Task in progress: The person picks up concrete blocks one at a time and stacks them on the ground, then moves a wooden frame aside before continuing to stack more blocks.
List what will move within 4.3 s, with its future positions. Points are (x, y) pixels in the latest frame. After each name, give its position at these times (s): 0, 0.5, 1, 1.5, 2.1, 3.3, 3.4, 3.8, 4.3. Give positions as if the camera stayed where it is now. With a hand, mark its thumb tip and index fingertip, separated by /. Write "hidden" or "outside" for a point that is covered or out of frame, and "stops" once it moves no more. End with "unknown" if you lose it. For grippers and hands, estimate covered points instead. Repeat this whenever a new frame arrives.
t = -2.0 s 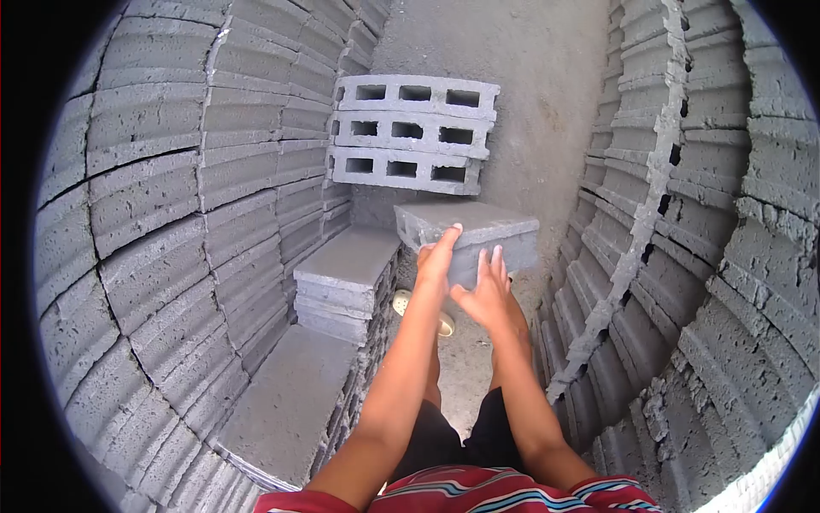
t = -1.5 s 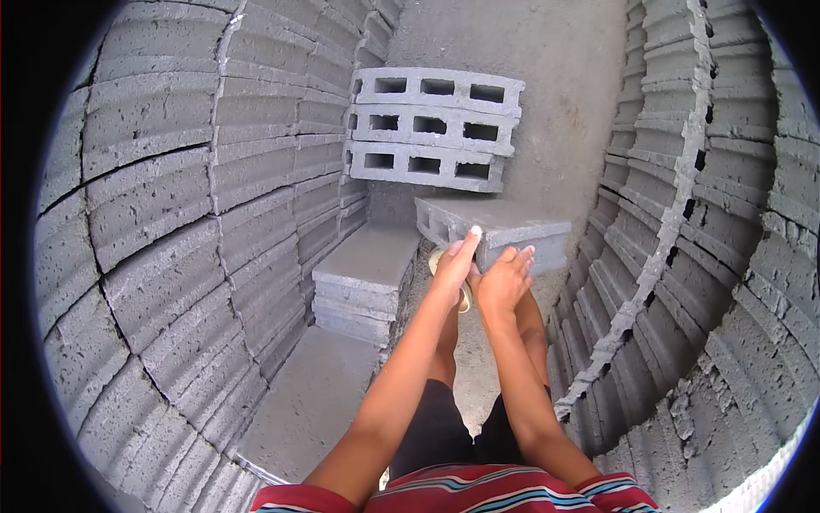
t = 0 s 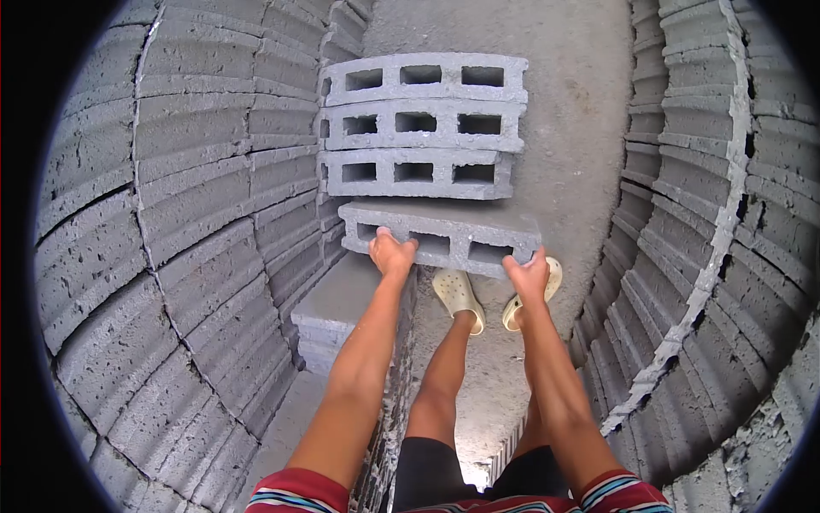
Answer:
gray hollow concrete block: (439, 237) (420, 224) (417, 219) (414, 221) stops
left hand: (413, 244)/(390, 236) (395, 226)/(375, 223) (396, 223)/(377, 221) (392, 224)/(373, 222) (368, 300)/(358, 296) outside outside outside (277, 418)/(281, 395)
right hand: (510, 257)/(529, 247) (488, 232)/(505, 225) (484, 223)/(497, 212) (482, 226)/(490, 219) (491, 277)/(508, 270) outside outside outside (372, 373)/(395, 361)

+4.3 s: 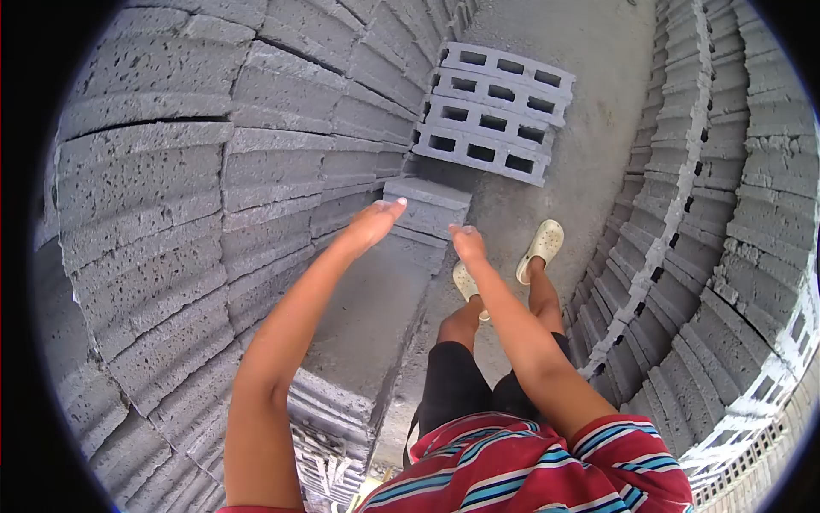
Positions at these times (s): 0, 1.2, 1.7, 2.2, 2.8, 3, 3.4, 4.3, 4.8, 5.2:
gray hollow concrete block: (427, 201) (470, 216) (494, 218) (501, 217) (513, 221) (511, 223) (509, 221) (473, 190) (472, 193) (474, 186)
left hand: (403, 200)/(388, 208) (470, 200)/(441, 195) (533, 213)/(497, 214) (566, 219)/(531, 219) (550, 231)/(537, 231) (507, 226)/(487, 217) (499, 220)/(486, 215) (460, 183)/(446, 179) (460, 183)/(448, 179) (467, 178)/(449, 173)
right hand: (450, 227)/(462, 231) (485, 241)/(517, 222) (501, 240)/(537, 233) (547, 241)/(558, 239) (554, 240)/(565, 246) (556, 238)/(563, 244) (557, 240)/(564, 244) (520, 200)/(528, 202) (520, 205)/(527, 213) (518, 197)/(529, 204)

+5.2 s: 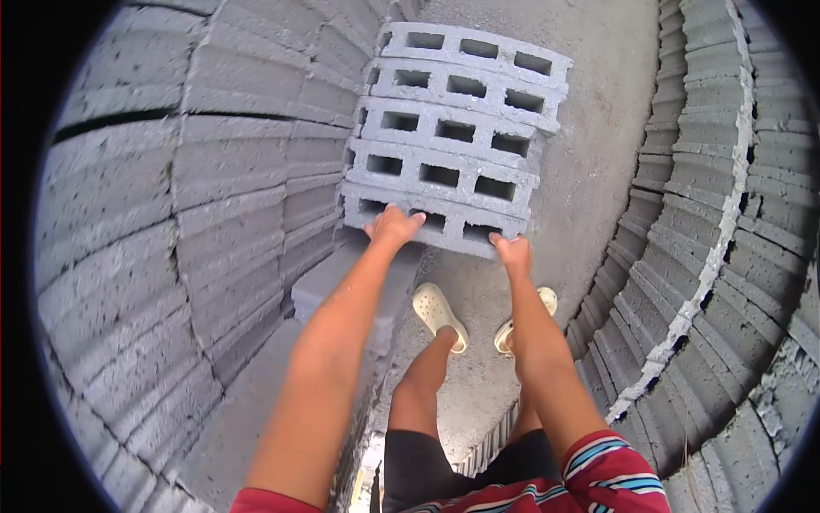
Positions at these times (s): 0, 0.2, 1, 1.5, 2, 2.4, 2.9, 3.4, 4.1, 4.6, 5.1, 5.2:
gray hollow concrete block: (243, 423) (243, 423) (243, 423) (272, 431) (272, 434) (279, 439) outside (427, 455) (428, 255) (445, 227) (466, 217) (466, 219)
left hand: (419, 219)/(394, 210) (380, 255)/(362, 227) outside/(184, 492) (183, 504)/(182, 475) (187, 502)/(192, 469) (194, 507)/(205, 466) unknown
right hand: (494, 236)/(509, 241) (498, 278)/(510, 277) outside outside outside outside unknown

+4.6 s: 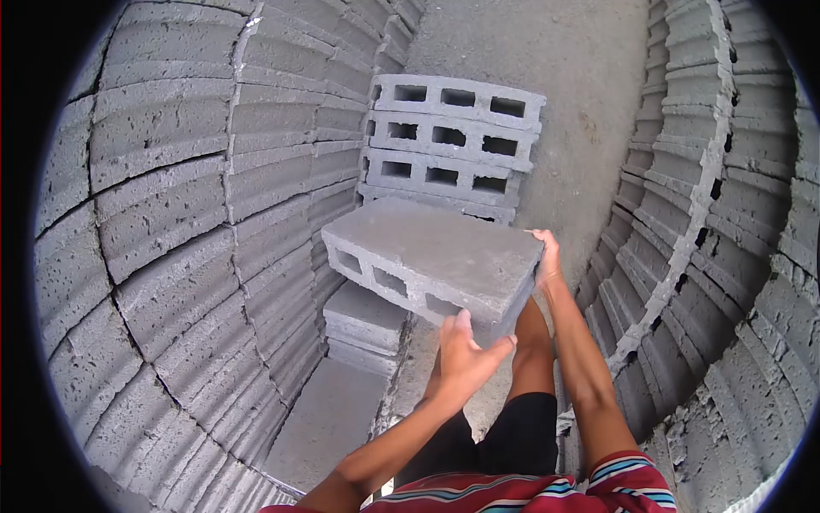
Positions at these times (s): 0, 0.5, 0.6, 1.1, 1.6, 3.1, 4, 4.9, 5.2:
gray hollow concrete block: (433, 263) (459, 239) (460, 239) (459, 238) (451, 238) (409, 227) (412, 225) (443, 87) (444, 84)
left hand: (510, 339)/(471, 316) (569, 282)/(536, 266) (561, 286)/(536, 265) (439, 247)/(414, 249) (435, 247)/(420, 252) (387, 238)/(373, 241) (389, 236)/(376, 235) (416, 92)/(397, 95) (418, 85)/(400, 90)
right hand: (539, 231)/(524, 230) (546, 209)/(535, 213) (546, 209)/(535, 213) (579, 213)/(567, 220) (537, 263)/(555, 261) (484, 262)/(503, 265) (486, 253)/(506, 255) (527, 106)/(544, 119) (527, 109)/(547, 120)

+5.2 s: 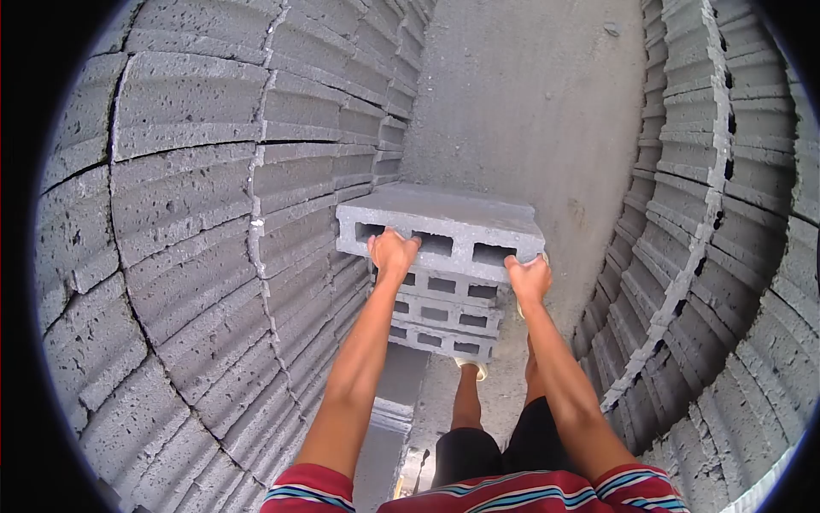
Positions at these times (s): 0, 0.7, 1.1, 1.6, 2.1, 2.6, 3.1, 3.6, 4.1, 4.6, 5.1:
left hand: (416, 240)/(401, 243) (417, 236)/(404, 241) (417, 251)/(386, 232) (415, 249)/(387, 229) (416, 249)/(381, 229) (428, 401)/(425, 398) (383, 451)/(386, 445) outside outside outside outside
right hand: (510, 263)/(529, 263) (513, 253)/(531, 254) (510, 254)/(528, 256) (511, 252)/(529, 255) (511, 250)/(526, 258) (518, 244)/(548, 233) (496, 393)/(499, 391) (450, 455)/(454, 445) (398, 507)/(398, 501) outside outside

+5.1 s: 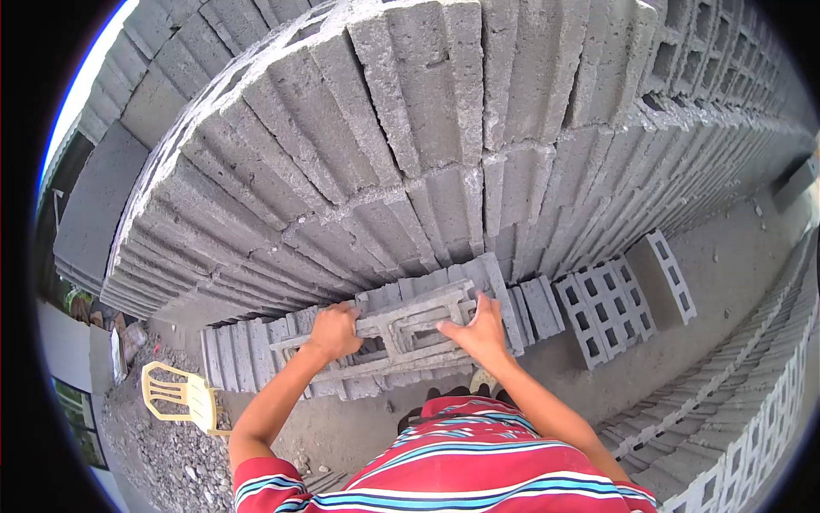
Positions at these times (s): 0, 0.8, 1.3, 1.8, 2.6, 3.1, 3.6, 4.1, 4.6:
gray hollow concrete block: (500, 301) (500, 301) (500, 301) (500, 301) (500, 301) (500, 301) (500, 301) (479, 314) (477, 313)
bundle of cement-coated wooden frames: (388, 336) hidden (264, 7) (256, 25) (242, 59) (242, 59) (242, 59) hidden hidden
ladder-shaped wooden frame: hidden (392, 342) (392, 342) (392, 342) (396, 336) (219, 2) hidden hidden hidden
left hand: (357, 336)/(355, 315) (98, 102)/(107, 76) (224, 37)/(217, 30) unknown

